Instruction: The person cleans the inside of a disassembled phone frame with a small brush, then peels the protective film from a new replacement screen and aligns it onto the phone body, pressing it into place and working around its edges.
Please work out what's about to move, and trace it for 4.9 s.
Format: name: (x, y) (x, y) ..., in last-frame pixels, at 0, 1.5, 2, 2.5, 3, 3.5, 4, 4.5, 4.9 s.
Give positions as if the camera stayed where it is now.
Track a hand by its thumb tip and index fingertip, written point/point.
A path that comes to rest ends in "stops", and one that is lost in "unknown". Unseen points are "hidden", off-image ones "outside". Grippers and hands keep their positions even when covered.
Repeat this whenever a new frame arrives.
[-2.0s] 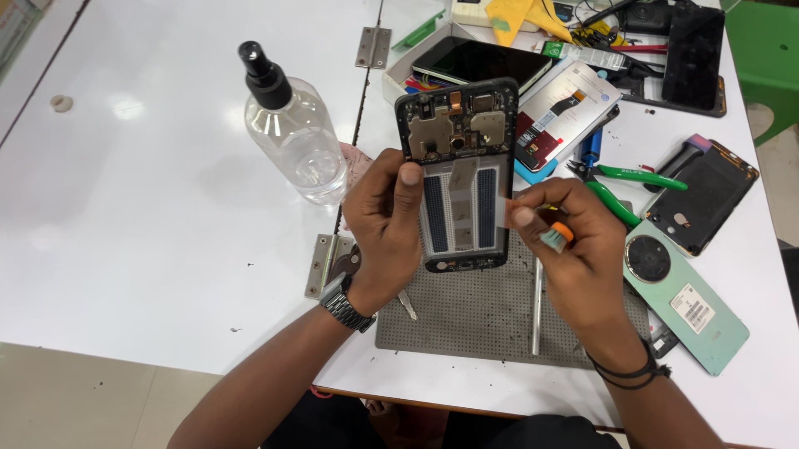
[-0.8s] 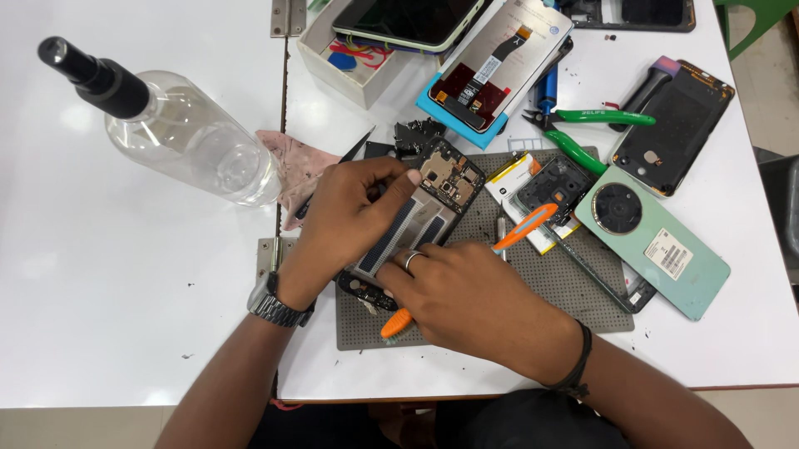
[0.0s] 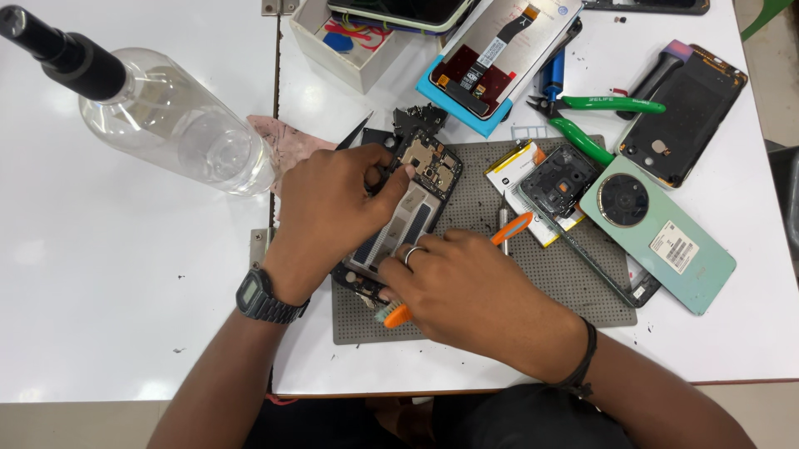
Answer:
disassembled phone frame: (399, 221) (414, 217) (400, 251) (400, 260) (416, 236) (416, 236) (416, 236) (398, 236) (410, 221)
orange and blue toothbrush: (464, 264) (461, 217) (479, 235) stops
Varni replacement screen with flex cable: (503, 47) (503, 47) (503, 47) (510, 42) (500, 50) (494, 65) (579, 86) (641, 110) (640, 98)
left hand: (404, 174)/(387, 175) (391, 147)/(381, 142) (490, 129)/(474, 64) (485, 127)/(453, 80) (482, 126)/(434, 43) (487, 127)/(425, 61) (502, 214)/(433, 108) (441, 213)/(399, 131) (443, 232)/(402, 132)
right hand: (390, 294)/(409, 282) (379, 293)/(404, 271) (390, 276)/(393, 251) (395, 279)/(397, 259) (414, 231)/(414, 214) (504, 118)/(454, 123) (630, 120)/(546, 55) (584, 242)/(604, 95) (589, 216)/(606, 89)

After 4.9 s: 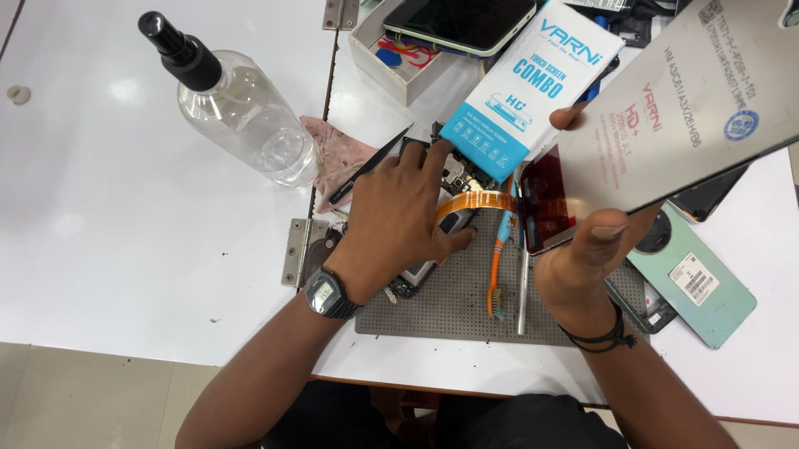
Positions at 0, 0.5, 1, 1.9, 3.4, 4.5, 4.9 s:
disassembled phone frame: (437, 227) (434, 203) (405, 161) (341, 141) (379, 154) (397, 165) (384, 160)
Varni replacement screen with flex cable: (668, 131) (676, 118) (642, 110) (573, 116) (508, 133) (455, 144) (466, 145)
left hand: (467, 241)/(439, 144) (461, 214)/(425, 153) (386, 134)/(402, 89) (299, 143)/(307, 51) (367, 178)/(348, 78) (372, 164)/(383, 86) (361, 159)/(381, 100)
right hand: (611, 232)/(637, 120) (686, 196)/(646, 114) (628, 187)/(610, 105) (556, 177)/(574, 135) (500, 192)/(521, 140) (487, 205)/(486, 148) (493, 201)/(495, 138)

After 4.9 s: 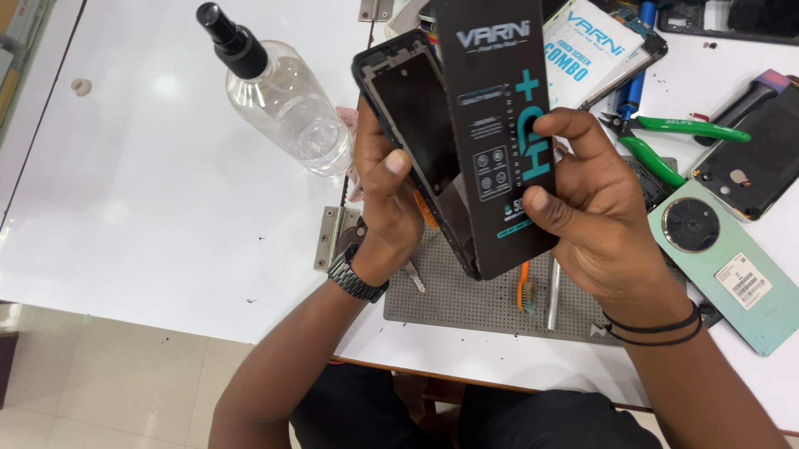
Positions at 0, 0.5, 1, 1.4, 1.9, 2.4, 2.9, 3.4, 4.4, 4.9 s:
disassembled phone frame: (418, 150) (449, 154) (468, 153) (475, 154) (477, 153) (467, 150) (457, 143) (434, 126) (441, 167) (447, 164)
Varni replacement screen with flex cable: (502, 135) (558, 134) (566, 114) (575, 125) (570, 127) (551, 127) (513, 134) (490, 140) (473, 153) (473, 156)
left hand: (396, 148)/(416, 90) (421, 148)/(438, 87) (439, 150)/(455, 87) (446, 144)/(464, 93) (444, 131)/(470, 92) (430, 129)/(461, 90) (425, 146)/(446, 91) (410, 151)/(430, 89) (423, 153)/(442, 94) (443, 161)/(452, 99)
right hand: (529, 191)/(533, 128) (562, 183)/(575, 129) (563, 186)/(587, 144) (567, 189)/(592, 139) (562, 189)/(587, 156) (547, 193)/(570, 154) (520, 206)/(543, 155) (499, 220)/(542, 115) (475, 221)/(506, 113) (470, 219)/(500, 121)

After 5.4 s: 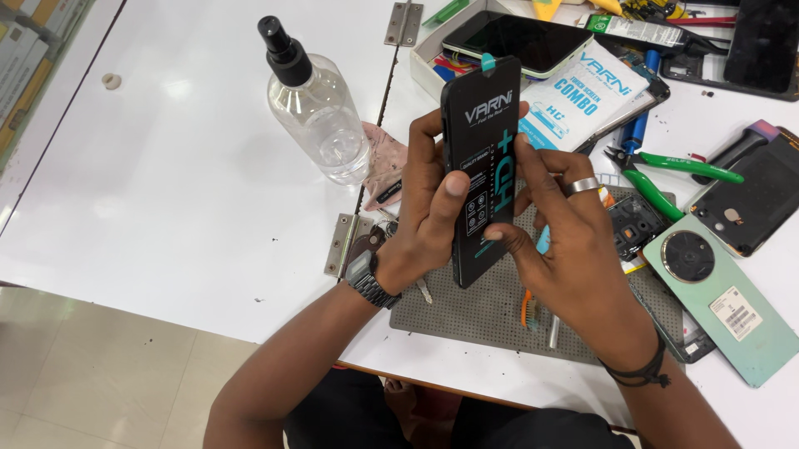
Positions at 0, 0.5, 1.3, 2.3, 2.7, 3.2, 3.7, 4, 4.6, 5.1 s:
disassembled phone frame: (454, 177) (454, 179) (488, 154) (505, 173) (500, 174) (572, 215) (576, 234) (572, 238) (543, 219) (547, 224)
Varni replacement screen with flex cable: (482, 168) (476, 167) (491, 152) (509, 173) (502, 174) (576, 221) (576, 250) (572, 255) (545, 224) (549, 224)
left hand: (462, 175)/(472, 110) (442, 175)/(466, 120) (442, 159)/(451, 123) (462, 185)/(460, 157) (456, 184)/(457, 164) (531, 237)/(522, 205) (535, 253)/(533, 216) (527, 256)/(524, 220) (502, 214)/(502, 189) (521, 222)/(516, 191)
right hand: (484, 232)/(520, 140) (480, 237)/(535, 148) (505, 211)/(529, 192) (503, 215)/(515, 201) (502, 218)/(515, 206) (637, 207)/(655, 180) (644, 236)/(640, 213) (640, 242)/(640, 220) (622, 212)/(635, 189) (627, 190)/(637, 175)

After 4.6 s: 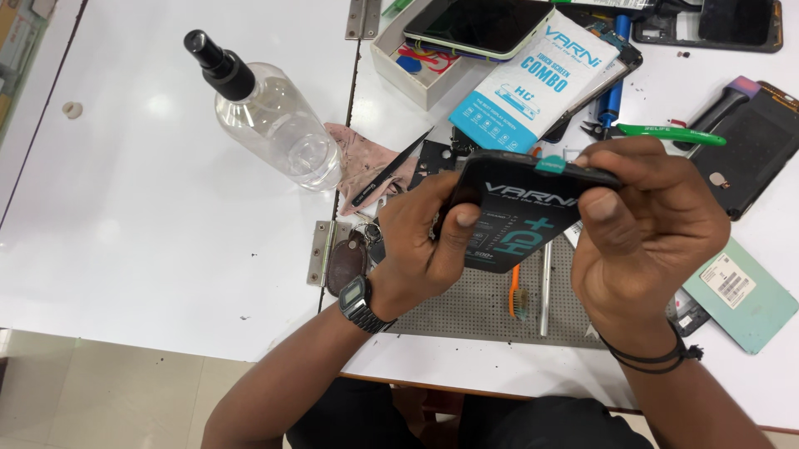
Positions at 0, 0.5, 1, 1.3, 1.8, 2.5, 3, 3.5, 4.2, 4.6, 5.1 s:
disassembled phone frame: (514, 210) (519, 214) (430, 152) (426, 152) (431, 155) (421, 144) (413, 138) (413, 138) (410, 136) (419, 139) (394, 159)
Varni replacement screen with flex cable: (517, 215) (522, 214) (430, 150) (426, 149) (431, 153) (421, 142) (413, 136) (413, 136) (410, 134) (411, 140) hidden
left hand: (472, 209)/(473, 181) (491, 216)/(487, 182) (407, 119)/(415, 120) (404, 117)/(415, 120) (409, 119)/(419, 123) (412, 119)/(398, 102) (404, 120)/(392, 109) (406, 125)/(388, 109) (428, 129)/(389, 102) (386, 111)/(413, 95) (369, 146)/(444, 115)
right hand: (592, 196)/(604, 169) (596, 171)/(605, 154) (513, 183)/(496, 201) (505, 220)/(498, 239) (505, 229)/(509, 248) (503, 197)/(503, 222) (457, 239)/(461, 256) (457, 237)/(466, 253) (452, 240)/(461, 256) (462, 222)/(485, 220) (482, 201)/(487, 184)

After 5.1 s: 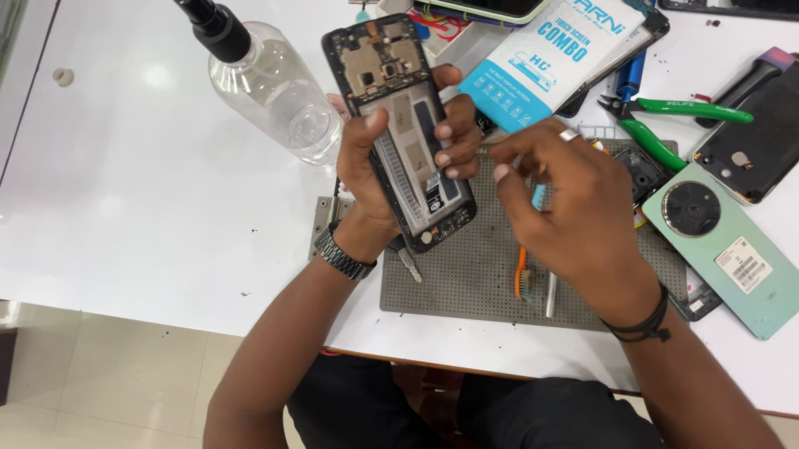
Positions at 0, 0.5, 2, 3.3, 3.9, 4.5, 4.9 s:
disassembled phone frame: (399, 131) (438, 148) (508, 101) (584, 153) (595, 203) (584, 288) (579, 283)
Varni replacement screen with flex cable: hidden hidden hidden (598, 107) (603, 187) (591, 276) (585, 271)
left hand: (373, 117)/(454, 84) (414, 135)/(493, 107) (502, 165)/(492, 124) (521, 199)/(510, 161) (527, 221)/(522, 187) (531, 239)/(517, 205) (531, 237)/(515, 202)
right hand: (491, 178)/(497, 160) (450, 207)/(463, 189) (505, 155)/(511, 144) (596, 174)/(625, 121) (571, 204)/(630, 159) (550, 276)/(611, 234) (575, 293)/(610, 236)

